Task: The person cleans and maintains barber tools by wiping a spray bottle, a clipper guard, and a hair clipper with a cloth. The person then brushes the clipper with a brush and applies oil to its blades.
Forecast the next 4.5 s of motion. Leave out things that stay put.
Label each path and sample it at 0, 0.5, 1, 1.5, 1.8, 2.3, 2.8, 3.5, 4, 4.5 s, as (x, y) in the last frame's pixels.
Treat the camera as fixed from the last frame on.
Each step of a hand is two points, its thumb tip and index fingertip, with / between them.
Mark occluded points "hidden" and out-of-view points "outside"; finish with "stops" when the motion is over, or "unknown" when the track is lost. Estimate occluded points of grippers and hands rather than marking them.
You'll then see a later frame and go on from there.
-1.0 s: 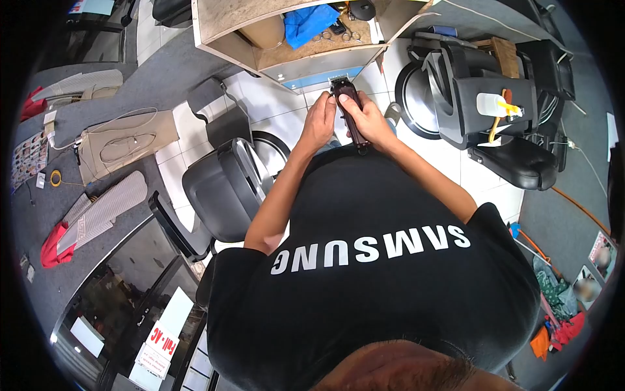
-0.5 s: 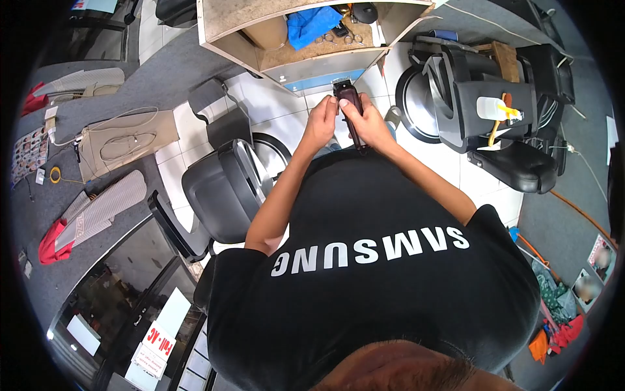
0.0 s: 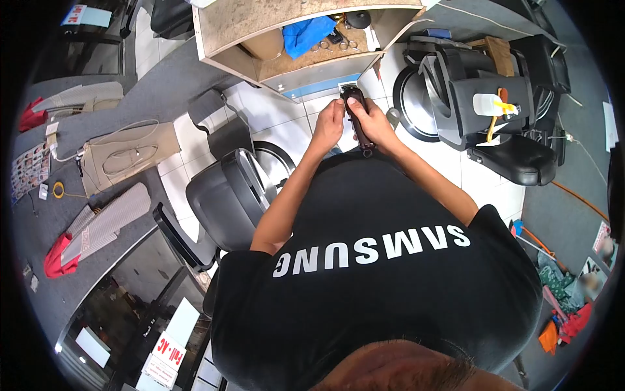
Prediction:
dark red hair clipper: (358, 117) (388, 110) (403, 63) (380, 37) (377, 36) (378, 42) (389, 29) (369, 37) (372, 37) (376, 38)
left hand: (340, 101)/(343, 112) (372, 89)/(368, 100) (314, 134)/(306, 139) (325, 160)/(318, 167) (329, 160)/(323, 166) (339, 135)/(331, 136) (337, 136)/(330, 134) (334, 148)/(329, 147) (332, 138)/(329, 144) (329, 140)/(325, 145)
right hand: (351, 101)/(355, 111) (389, 84)/(380, 105) (413, 51)/(403, 56) (396, 29)/(385, 33) (395, 31)/(381, 34) (393, 33)/(379, 37) (402, 20)/(389, 24) (389, 33)/(373, 35) (386, 34)/(371, 34) (386, 30)/(373, 39)

